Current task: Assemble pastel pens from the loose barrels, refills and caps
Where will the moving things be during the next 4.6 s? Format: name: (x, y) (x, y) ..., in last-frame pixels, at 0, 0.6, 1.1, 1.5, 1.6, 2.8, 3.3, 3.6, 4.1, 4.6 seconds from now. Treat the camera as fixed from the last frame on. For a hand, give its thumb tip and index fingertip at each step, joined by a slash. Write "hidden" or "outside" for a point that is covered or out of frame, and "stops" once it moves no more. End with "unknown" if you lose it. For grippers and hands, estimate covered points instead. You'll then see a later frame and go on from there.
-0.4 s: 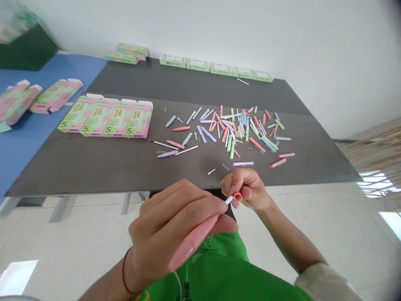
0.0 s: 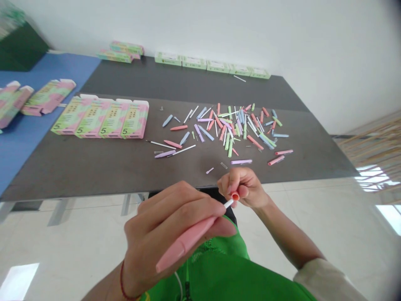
pink pen front barrel with white refill: (190, 238) (206, 236) (197, 245) (197, 247) (198, 243) (204, 205) (184, 177) (190, 177) (177, 177) (183, 161)
pink pen upper barrel with clip: (236, 196) (235, 196) (231, 193) (226, 191) (226, 191) (222, 187) (221, 155) (218, 151) (234, 142) (228, 144)
left hand: (229, 224)/(226, 212) (239, 216)/(238, 213) (234, 218)/(228, 216) (230, 219)/(228, 214) (229, 218)/(228, 214) (223, 197)/(224, 194) (193, 173)/(196, 172) (194, 173)/(199, 167) (181, 174)/(192, 169) (181, 175)/(186, 165)
right hand: (240, 195)/(232, 194) (239, 194)/(231, 193) (238, 193)/(229, 190) (229, 185)/(223, 189) (229, 185)/(223, 189) (225, 182)/(219, 186) (212, 158)/(216, 158) (213, 153)/(214, 154) (230, 144)/(225, 147) (224, 144)/(226, 144)

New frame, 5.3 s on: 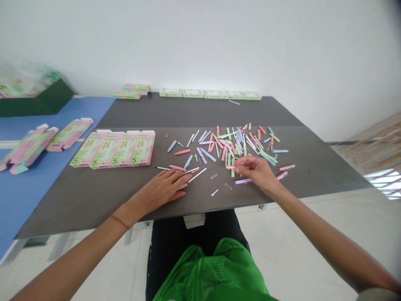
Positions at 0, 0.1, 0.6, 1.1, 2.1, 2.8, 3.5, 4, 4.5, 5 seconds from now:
pink pen front barrel with white refill: (189, 181) (189, 179) (187, 180) (191, 178) (190, 188) (185, 186) (187, 186) (186, 187) (185, 188) (196, 187)
pink pen upper barrel with clip: (236, 167) (237, 169) (245, 167) (253, 170) hidden hidden hidden (253, 170) stops
pink pen upper barrel with clip: (224, 154) (224, 154) (224, 154) (224, 154) (223, 152) (231, 162) (231, 168) (204, 180) (198, 177) (234, 166)
left hand: (185, 194)/(192, 178) (184, 192)/(191, 178) (180, 186)/(182, 182) (185, 182)/(192, 176) (179, 194)/(188, 189) (172, 192)/(185, 187) (179, 189)/(188, 184) (181, 188)/(185, 184) (185, 189)/(187, 185) (194, 173)/(192, 176)
right hand: (233, 170)/(235, 167) (233, 172)/(236, 168) (242, 170)/(244, 167) (253, 170)/(251, 168) (220, 152)/(226, 155) (233, 163)/(228, 161) (232, 170)/(226, 167) (205, 189)/(207, 184) (196, 187)/(200, 183) (235, 167)/(236, 176)

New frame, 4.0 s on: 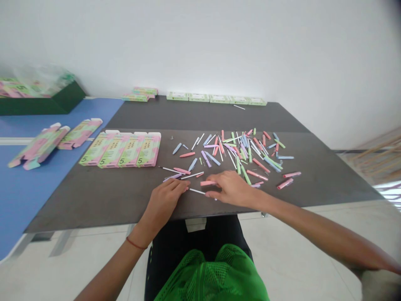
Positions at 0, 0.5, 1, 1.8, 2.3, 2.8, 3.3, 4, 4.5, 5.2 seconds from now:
pink pen upper barrel with clip: (209, 183) (202, 180) (238, 170) (239, 173) (221, 177) (230, 181) (228, 176) (231, 197) (229, 201) (232, 212)
small pink pen plunger: (200, 175) hidden hidden (218, 178) (210, 181) (221, 190) (222, 189) (228, 199) hidden hidden
left hand: (185, 190)/(189, 187) (189, 191)/(191, 188) (198, 176)/(196, 178) (213, 181)/(215, 181) (207, 181)/(209, 182) (215, 192)/(220, 194) (214, 193)/(217, 192) (225, 202)/(230, 200) (227, 205)/(226, 200) (224, 218)/(229, 211)
right hand: (209, 192)/(211, 188) (200, 190)/(203, 186) (240, 171)/(241, 180) (232, 178)/(229, 177) (217, 180)/(219, 183) (221, 192)/(224, 195) (229, 182)/(219, 186) (231, 199)/(219, 200) (228, 209)/(219, 204) (232, 225)/(224, 212)

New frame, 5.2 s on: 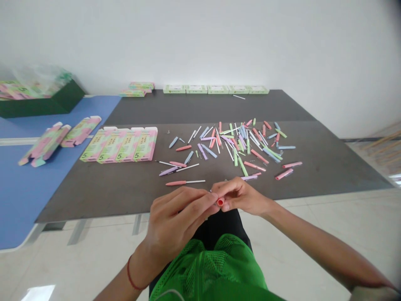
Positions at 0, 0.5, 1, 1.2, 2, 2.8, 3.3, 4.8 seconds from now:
pink pen upper barrel with clip: (221, 201) (219, 208) (218, 205) (215, 202) (215, 180) (220, 172) (224, 179) (218, 185)
left hand: (213, 208)/(216, 201) (218, 212)/(222, 205) (215, 209)/(220, 205) (213, 205)/(217, 203) (207, 189)/(210, 186) (208, 184)/(206, 180) (208, 187)/(208, 180) (214, 191)/(215, 184)
right hand: (222, 214)/(214, 202) (220, 221)/(214, 208) (217, 216)/(210, 200) (215, 213)/(208, 197) (215, 185)/(210, 179) (225, 172)/(222, 167) (227, 174)/(221, 173) (225, 183)/(221, 177)

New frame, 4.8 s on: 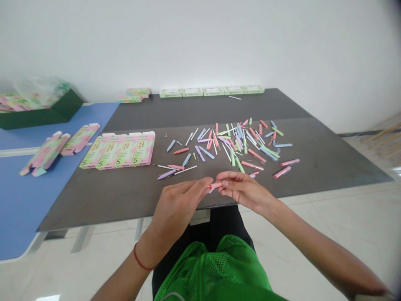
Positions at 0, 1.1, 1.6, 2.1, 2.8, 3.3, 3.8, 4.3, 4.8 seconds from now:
pink pen front barrel with white refill: hidden hidden (180, 185) (184, 183) (192, 188) (193, 208) (188, 209) (191, 205) (192, 196)
pink pen upper barrel with clip: (216, 186) (220, 194) (227, 181) (225, 177) (220, 182) (218, 193) (214, 195) (216, 192) (217, 191)
left hand: (211, 192)/(212, 185) (197, 195)/(200, 180) (180, 187)/(182, 184) (186, 188)/(189, 184) (191, 196)/(199, 188) (212, 207)/(213, 202) (208, 207)/(208, 204) (210, 201)/(212, 199) (201, 197)/(202, 194)
right hand: (222, 184)/(218, 178) (221, 191)/(216, 184) (231, 180)/(226, 172) (230, 176)/(228, 171) (226, 180)/(223, 175) (221, 191)/(215, 184) (217, 193)/(211, 185) (217, 191)/(213, 184) (213, 188)/(216, 198)

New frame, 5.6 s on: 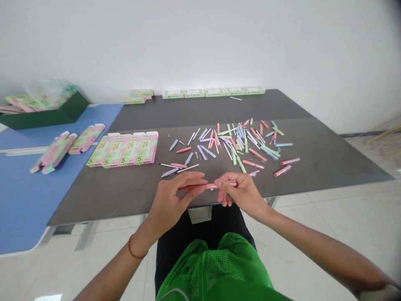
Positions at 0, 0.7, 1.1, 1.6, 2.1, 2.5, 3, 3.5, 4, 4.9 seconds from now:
pink pen front barrel with white refill: (197, 186) (198, 188) (202, 189) (201, 190) (191, 190) (187, 188) (192, 185) (191, 184) (197, 188) (197, 188)
pink pen upper barrel with clip: (223, 185) (225, 185) (223, 187) (220, 189) (219, 187) (212, 186) (210, 170) (212, 171) (213, 175) (218, 183)
left hand: (205, 191)/(206, 179) (201, 191)/(200, 188) (203, 193)/(204, 190) (202, 194)/(203, 191) (198, 195)/(192, 176) (187, 192)/(187, 186) (194, 190)/(193, 185) (194, 188)/(193, 183) (195, 193)/(197, 191) (195, 192)/(197, 189)
right hand: (214, 181)/(218, 192) (215, 183)/(217, 191) (215, 181)/(220, 194) (213, 180)/(219, 196) (218, 194)/(218, 184) (213, 192)/(214, 182) (212, 168)/(213, 156) (212, 171)/(218, 160) (215, 171)/(217, 166) (211, 171)/(208, 176)

